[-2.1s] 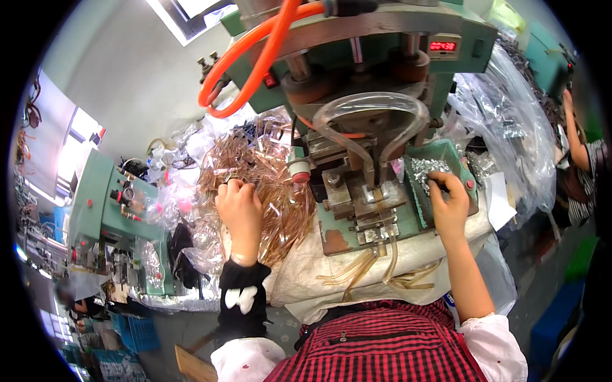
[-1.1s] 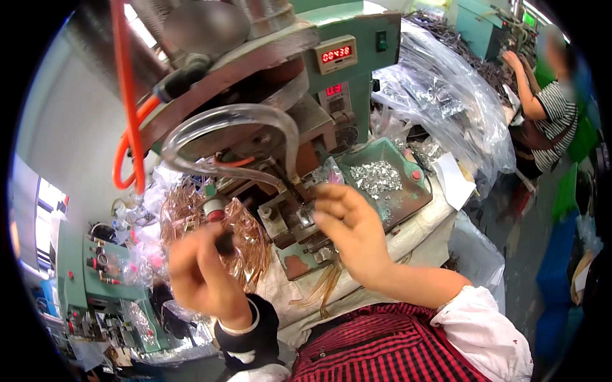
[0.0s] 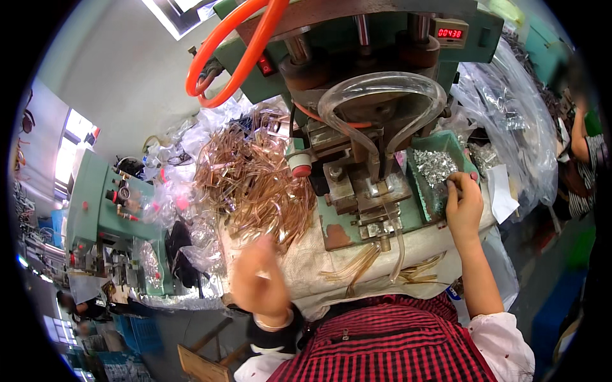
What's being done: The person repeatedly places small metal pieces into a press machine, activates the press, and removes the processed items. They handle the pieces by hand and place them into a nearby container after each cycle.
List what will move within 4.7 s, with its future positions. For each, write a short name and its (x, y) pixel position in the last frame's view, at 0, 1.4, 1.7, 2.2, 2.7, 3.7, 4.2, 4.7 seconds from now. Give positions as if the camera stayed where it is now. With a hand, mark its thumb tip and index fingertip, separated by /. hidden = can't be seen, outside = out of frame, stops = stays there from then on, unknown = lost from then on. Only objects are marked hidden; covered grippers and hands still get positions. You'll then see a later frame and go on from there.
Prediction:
left hand: (265, 247)/(265, 240) (382, 235)/(396, 227) (385, 223)/(395, 221) (277, 246)/(278, 240) (267, 194)/(266, 189) (397, 228)/(396, 222) (393, 223)/(399, 218) (247, 234)/(243, 224)
right hand: (450, 185)/(452, 181) (399, 194)/(402, 152) (460, 174)/(458, 164) (438, 196)/(442, 193) (461, 195)/(461, 189) (419, 179)/(417, 162) (446, 193)/(448, 186) (440, 191)/(439, 187)

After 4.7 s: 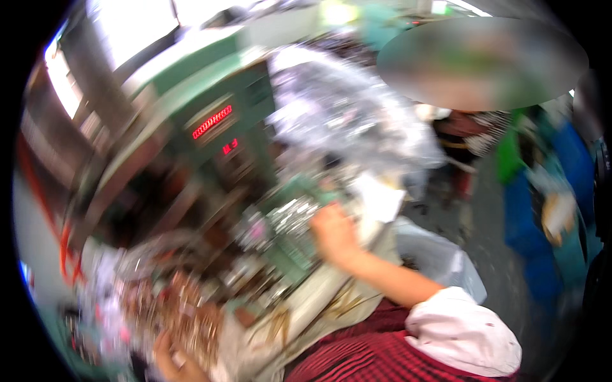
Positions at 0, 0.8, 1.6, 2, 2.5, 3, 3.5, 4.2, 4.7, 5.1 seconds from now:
translucent brown plastic strip: hidden hidden (156, 294) (156, 295) (286, 303) (297, 301) (302, 291) hidden hidden hidden
translucent brown plastic strip: hidden hidden hidden hidden hidden hidden hidden (156, 339) (269, 304) (268, 303)
left hand: (175, 340)/(168, 333) (154, 311)/(152, 308) (161, 294)/(157, 290) (152, 291)/(147, 286) (271, 295)/(272, 296) (275, 326)/(269, 318) (178, 296)/(173, 297) (169, 322)/(167, 322) (278, 289)/(271, 288) (278, 288)/(265, 285)
right hand: (319, 229)/(318, 227) (282, 249)/(281, 241) (238, 262)/(237, 223) (237, 265)/(230, 222) (311, 201)/(310, 181) (311, 233)/(311, 229) (311, 222)/(307, 217) (240, 256)/(241, 229) (314, 240)/(301, 235) (325, 223)/(321, 217)

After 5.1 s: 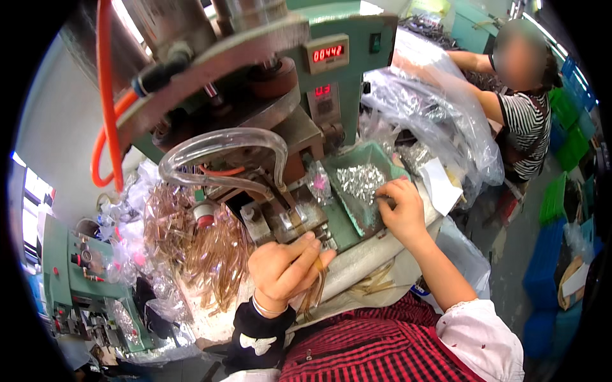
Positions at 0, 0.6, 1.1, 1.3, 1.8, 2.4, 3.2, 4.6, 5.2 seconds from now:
translucent brown plastic strip: hidden hidden hidden hidden (247, 255) (318, 265) (327, 266) hidden hidden
left hand: (326, 249)/(317, 243) (186, 240)/(185, 233) (200, 228)/(202, 225) (202, 232)/(209, 230) (265, 252)/(265, 251) (317, 248)/(318, 246) (216, 247)/(212, 248) (315, 247)/(320, 248) (197, 268)/(191, 261)
right hand: (384, 197)/(381, 189) (370, 193)/(370, 184) (366, 206)/(363, 197) (308, 200)/(303, 183) (304, 230)/(297, 187) (377, 205)/(377, 200) (394, 197)/(392, 191) (385, 194)/(383, 188) (373, 191)/(373, 183)

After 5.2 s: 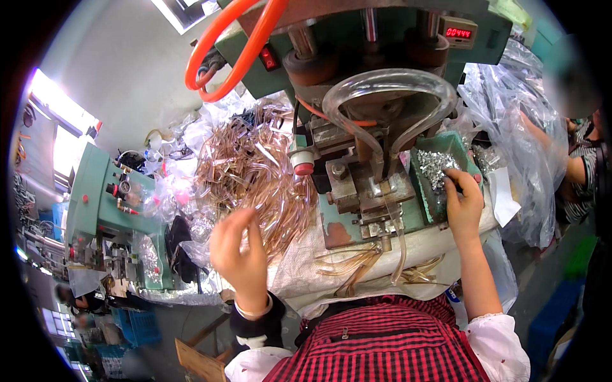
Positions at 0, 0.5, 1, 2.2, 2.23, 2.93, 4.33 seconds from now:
translucent brown plastic strip: hidden hidden (247, 198) (399, 241) (399, 241) (399, 241) hidden
left hand: (254, 218)/(251, 211) (258, 187)/(254, 181) (250, 192)/(269, 195) (268, 218)/(264, 212) (260, 213)/(257, 207) (268, 207)/(265, 199) (391, 252)/(403, 239)
right hand: (447, 181)/(449, 173) (439, 192)/(439, 183) (377, 175)/(386, 144) (450, 187)/(451, 180) (447, 184)/(448, 177) (391, 172)/(398, 151) (445, 199)/(447, 194)

